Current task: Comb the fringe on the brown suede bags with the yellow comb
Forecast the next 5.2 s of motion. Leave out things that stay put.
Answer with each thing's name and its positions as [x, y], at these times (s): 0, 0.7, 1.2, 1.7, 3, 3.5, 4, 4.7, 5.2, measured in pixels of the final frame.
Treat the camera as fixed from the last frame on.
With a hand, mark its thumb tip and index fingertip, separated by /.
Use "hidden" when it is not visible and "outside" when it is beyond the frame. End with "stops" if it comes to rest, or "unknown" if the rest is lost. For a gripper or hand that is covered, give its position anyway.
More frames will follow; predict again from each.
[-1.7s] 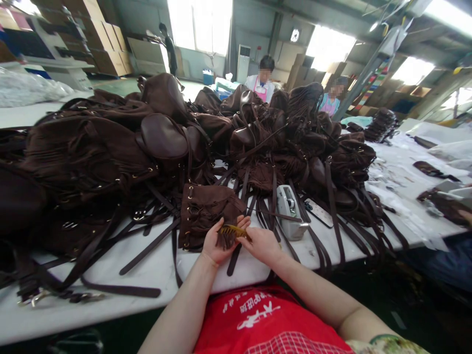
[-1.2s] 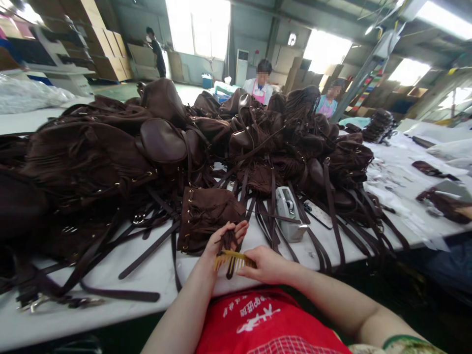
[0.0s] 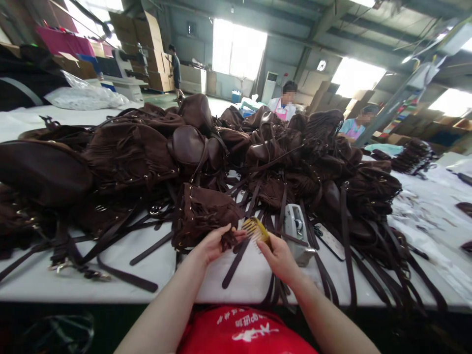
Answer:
yellow wide-tooth comb: [258, 232] [230, 265] [242, 211] [227, 221] [225, 216] [213, 247] [227, 250] [221, 213] [224, 218]
brown suede fringed bag: [206, 216] [211, 219] [196, 229] [200, 235] [196, 232] [221, 226] [224, 221] [174, 227] [173, 226]
left hand: [231, 224]/[235, 228] [225, 227]/[224, 237] [207, 261]/[201, 278] [197, 214]/[196, 213] [188, 239]/[196, 243] [211, 220]/[219, 239] [224, 231]/[227, 239] [208, 228]/[216, 235] [210, 227]/[212, 222]
right hand: [257, 242]/[258, 248] [231, 290]/[241, 284] [238, 227]/[239, 217] [222, 229]/[219, 225] [211, 234]/[208, 229] [195, 267]/[191, 264] [213, 267]/[206, 271] [219, 225]/[215, 218] [218, 234]/[216, 236]

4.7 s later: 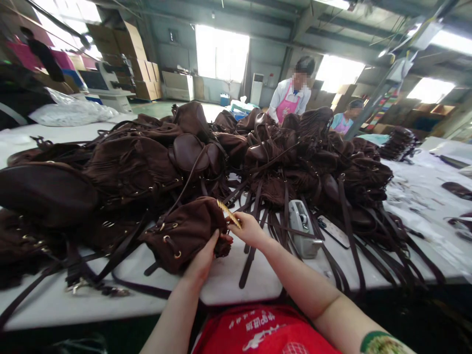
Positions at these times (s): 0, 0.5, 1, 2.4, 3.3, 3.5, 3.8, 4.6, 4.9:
yellow wide-tooth comb: [230, 215] [234, 220] [236, 229] [228, 238] [229, 228] [229, 232] [234, 243] [228, 218] [225, 220]
brown suede fringed bag: [188, 234] [187, 232] [191, 229] [190, 225] [193, 224] [194, 224] [196, 225] [195, 227] [190, 226]
left hand: [221, 231]/[228, 237] [222, 230]/[223, 225] [227, 226]/[230, 227] [211, 217]/[228, 220] [202, 218]/[226, 216] [207, 219]/[229, 219] [221, 220]/[235, 224] [228, 238]/[232, 228] [214, 234]/[219, 226]
right hand: [230, 227]/[225, 221] [231, 235]/[229, 237] [231, 241]/[233, 237] [227, 247]/[234, 245] [230, 234]/[237, 235] [230, 240]/[237, 242] [232, 249]/[239, 250] [234, 222]/[238, 224] [229, 225]/[237, 224]

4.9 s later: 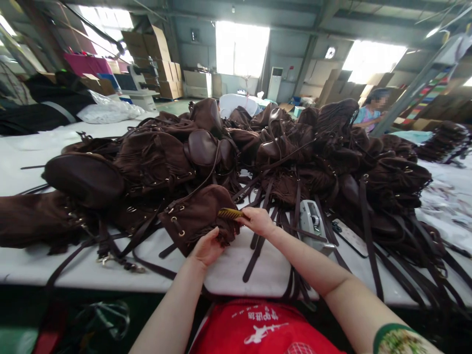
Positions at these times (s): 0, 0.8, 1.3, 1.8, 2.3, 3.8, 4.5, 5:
yellow wide-tooth comb: [232, 214] [227, 253] [219, 277] [198, 233] [218, 222] [227, 211] [230, 219] [236, 235]
brown suede fringed bag: [199, 217] [200, 215] [197, 213] [194, 222] [199, 222] [206, 211] [206, 219] [211, 213]
left hand: [220, 227]/[227, 220] [207, 209]/[227, 209] [227, 210]/[225, 221] [228, 237]/[228, 232] [209, 232]/[227, 232] [221, 217]/[224, 218] [227, 240]/[232, 249] [211, 221]/[222, 236]
right hand: [237, 219]/[244, 220] [233, 260]/[242, 255] [227, 281]/[238, 271] [207, 232]/[213, 223] [216, 235]/[229, 219] [232, 216]/[244, 220] [222, 230]/[230, 219] [231, 242]/[244, 231]

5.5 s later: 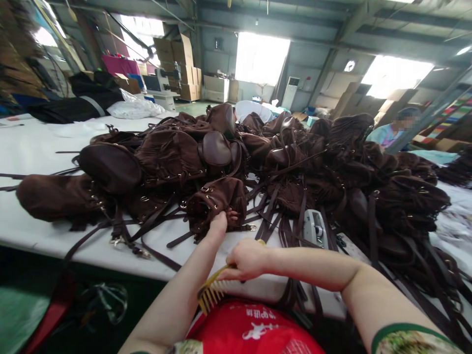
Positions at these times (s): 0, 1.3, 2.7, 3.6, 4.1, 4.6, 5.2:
yellow wide-tooth comb: [220, 284] [247, 227] [297, 213] [281, 213] [283, 207] [284, 226] [275, 226]
brown suede fringed bag: hidden [232, 210] [240, 236] [242, 232] [244, 230] [240, 230] [237, 230]
right hand: [221, 276]/[237, 266] [247, 235]/[246, 229] [291, 215]/[288, 216] [282, 224]/[280, 222] [282, 215]/[280, 211] [285, 237]/[285, 227] [281, 239]/[279, 228]

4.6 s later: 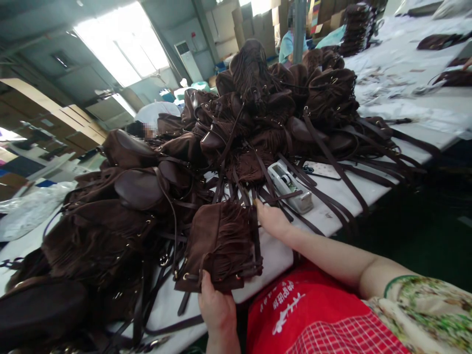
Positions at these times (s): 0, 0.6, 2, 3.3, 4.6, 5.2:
yellow wide-tooth comb: [256, 202] [248, 209] [256, 197] [249, 200] [231, 191] [246, 179]
right hand: [262, 210]/[257, 201] [259, 215]/[253, 206] [255, 203]/[255, 202] [249, 212]/[249, 206] [241, 199]/[235, 189] [246, 185]/[249, 186]

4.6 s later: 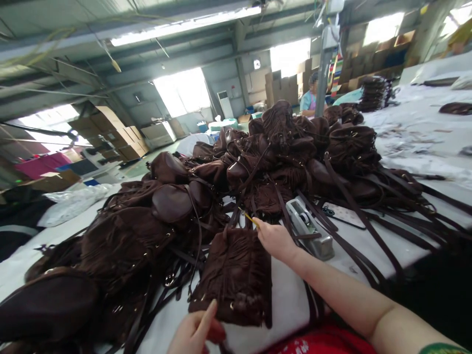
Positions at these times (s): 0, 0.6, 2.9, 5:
yellow wide-tooth comb: [251, 219] [266, 210] hidden [244, 328]
brown suede fringed bag: [235, 276] [234, 277] [239, 93] [220, 150]
left hand: [215, 295]/[220, 320] [260, 256]/[266, 257] unknown
right hand: [259, 230]/[255, 218] [266, 216]/[268, 217] [247, 60]/[255, 56] [259, 319]/[240, 313]

